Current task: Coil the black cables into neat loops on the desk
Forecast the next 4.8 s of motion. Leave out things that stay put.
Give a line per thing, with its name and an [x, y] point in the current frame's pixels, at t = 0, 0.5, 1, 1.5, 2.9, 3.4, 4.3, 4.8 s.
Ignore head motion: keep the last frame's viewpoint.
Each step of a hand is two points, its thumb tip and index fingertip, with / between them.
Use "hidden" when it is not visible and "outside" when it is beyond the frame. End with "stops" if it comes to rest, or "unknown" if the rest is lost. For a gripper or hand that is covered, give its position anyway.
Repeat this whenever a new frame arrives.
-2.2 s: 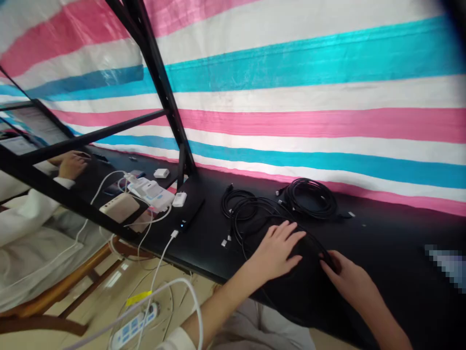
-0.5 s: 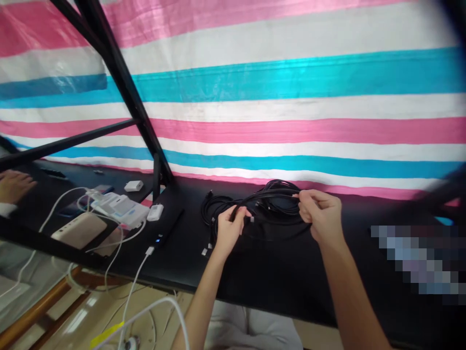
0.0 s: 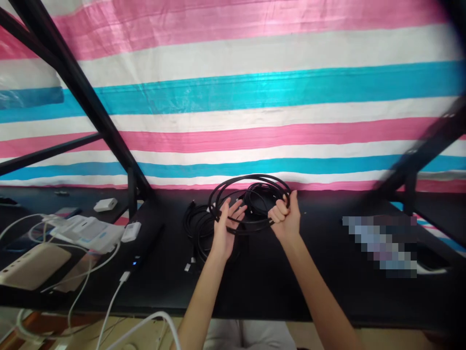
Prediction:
black cable: [253, 202] [252, 211] [262, 225] [253, 228] [256, 213] [247, 199] [252, 204] [255, 196]
left hand: [227, 202]/[229, 201] [251, 212]/[246, 221] [257, 218]/[255, 209] [238, 212]/[231, 226] [230, 206]/[230, 219] [237, 194]/[228, 215] [242, 200]/[238, 208] [233, 193]/[234, 204]
right hand: [295, 190]/[285, 207] [258, 216]/[254, 187] [259, 209]/[263, 208] [261, 212]/[265, 222] unknown

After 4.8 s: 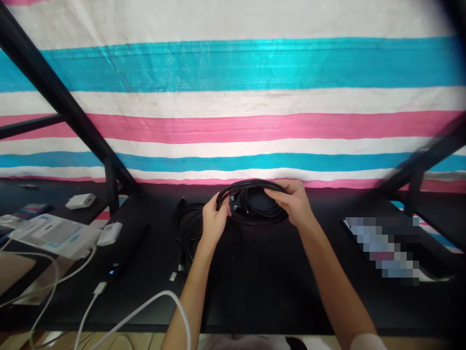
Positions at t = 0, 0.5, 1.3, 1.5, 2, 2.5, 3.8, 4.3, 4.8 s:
black cable: [253, 200] [256, 190] [260, 193] [254, 202] [255, 209] [265, 211] [258, 209] [265, 200] [272, 191]
left hand: [228, 195]/[228, 208] [235, 195]/[222, 193] [213, 192]/[230, 197] [211, 192]/[221, 201] [227, 197]/[228, 196] [247, 208]/[225, 182] [232, 202]/[234, 209] [246, 203]/[222, 191] [254, 210]/[245, 205]
right hand: [263, 189]/[274, 201] [275, 183]/[296, 199] [273, 181]/[287, 189] [259, 194]/[261, 175] [264, 200]/[258, 195] [277, 199]/[266, 196] [277, 205]/[274, 212] unknown

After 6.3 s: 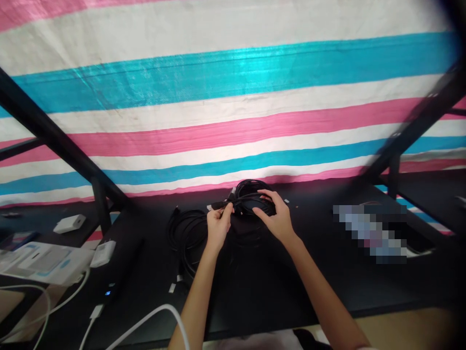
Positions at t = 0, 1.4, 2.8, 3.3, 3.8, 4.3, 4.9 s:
black cable: [249, 214] [256, 220] [253, 225] [255, 208] [242, 214] [249, 217] [255, 209]
left hand: [231, 203]/[232, 214] [257, 216]/[258, 227] [247, 206]/[249, 215] [234, 209]/[238, 211] [212, 206]/[220, 223] [236, 206]/[238, 202] [239, 206]/[235, 225]
right hand: [255, 207]/[259, 192] [259, 216]/[258, 193] [275, 200]/[265, 209] [285, 189]/[273, 206] [255, 201]/[261, 216] [260, 204]/[264, 212] [272, 199]/[279, 212]

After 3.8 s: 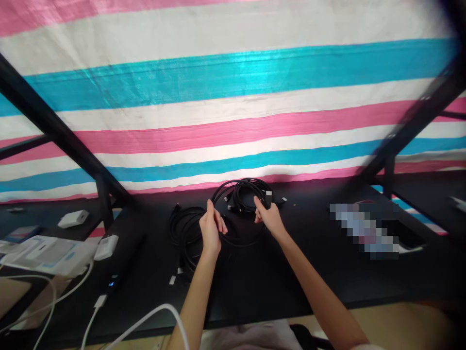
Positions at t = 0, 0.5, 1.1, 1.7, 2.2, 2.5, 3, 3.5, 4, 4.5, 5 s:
black cable: [240, 210] [248, 212] [253, 205] [242, 196] [233, 213] [232, 213] [251, 217] [256, 200] [237, 204] [239, 218] [244, 220]
left hand: [212, 201]/[220, 217] [235, 202]/[237, 198] [238, 201]/[234, 220] [209, 195]/[218, 222] unknown
right hand: [253, 197]/[259, 212] [258, 201]/[262, 208] [269, 195]/[276, 209] [259, 197]/[259, 204] [247, 203]/[251, 223] [249, 225]/[240, 212] [265, 208]/[273, 216] [294, 191]/[289, 211] [257, 203]/[267, 214] [245, 218]/[251, 196] [248, 213]/[246, 213]

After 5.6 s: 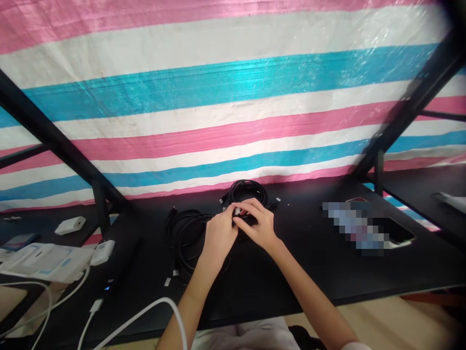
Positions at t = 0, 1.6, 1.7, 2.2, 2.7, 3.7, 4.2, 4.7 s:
black cable: [239, 222] [237, 208] [237, 199] [252, 188] [251, 195] [244, 196] stops
black cable: [199, 248] [199, 248] [199, 248] [199, 248] [199, 248] [199, 248] [201, 247] [219, 246]
right hand: [236, 219]/[233, 206] [246, 201]/[246, 196] [250, 198]/[249, 194] [262, 195]/[262, 192] [262, 196]/[265, 193] [273, 193]/[273, 193] [270, 192]/[270, 190] [234, 214]/[223, 217]

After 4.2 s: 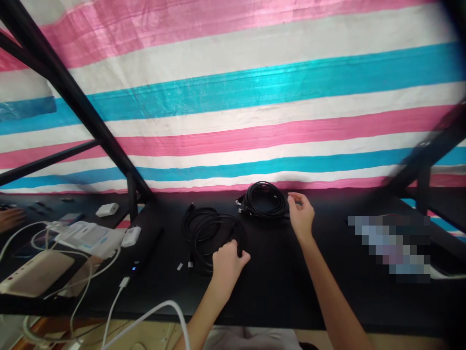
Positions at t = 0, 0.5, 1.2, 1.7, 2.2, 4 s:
black cable: [217, 243] [235, 244] [245, 246] [240, 234] [219, 231] [227, 216]
left hand: [240, 252]/[237, 252] [260, 255]/[257, 241] [229, 236]/[229, 222] [204, 221]/[208, 235] [170, 227]/[184, 233] [180, 227]/[191, 225]
right hand: [291, 197]/[289, 195] [253, 215]/[240, 217] [257, 225]/[247, 231] [260, 204]/[251, 193] [265, 230]/[256, 231] [314, 241]/[307, 232]

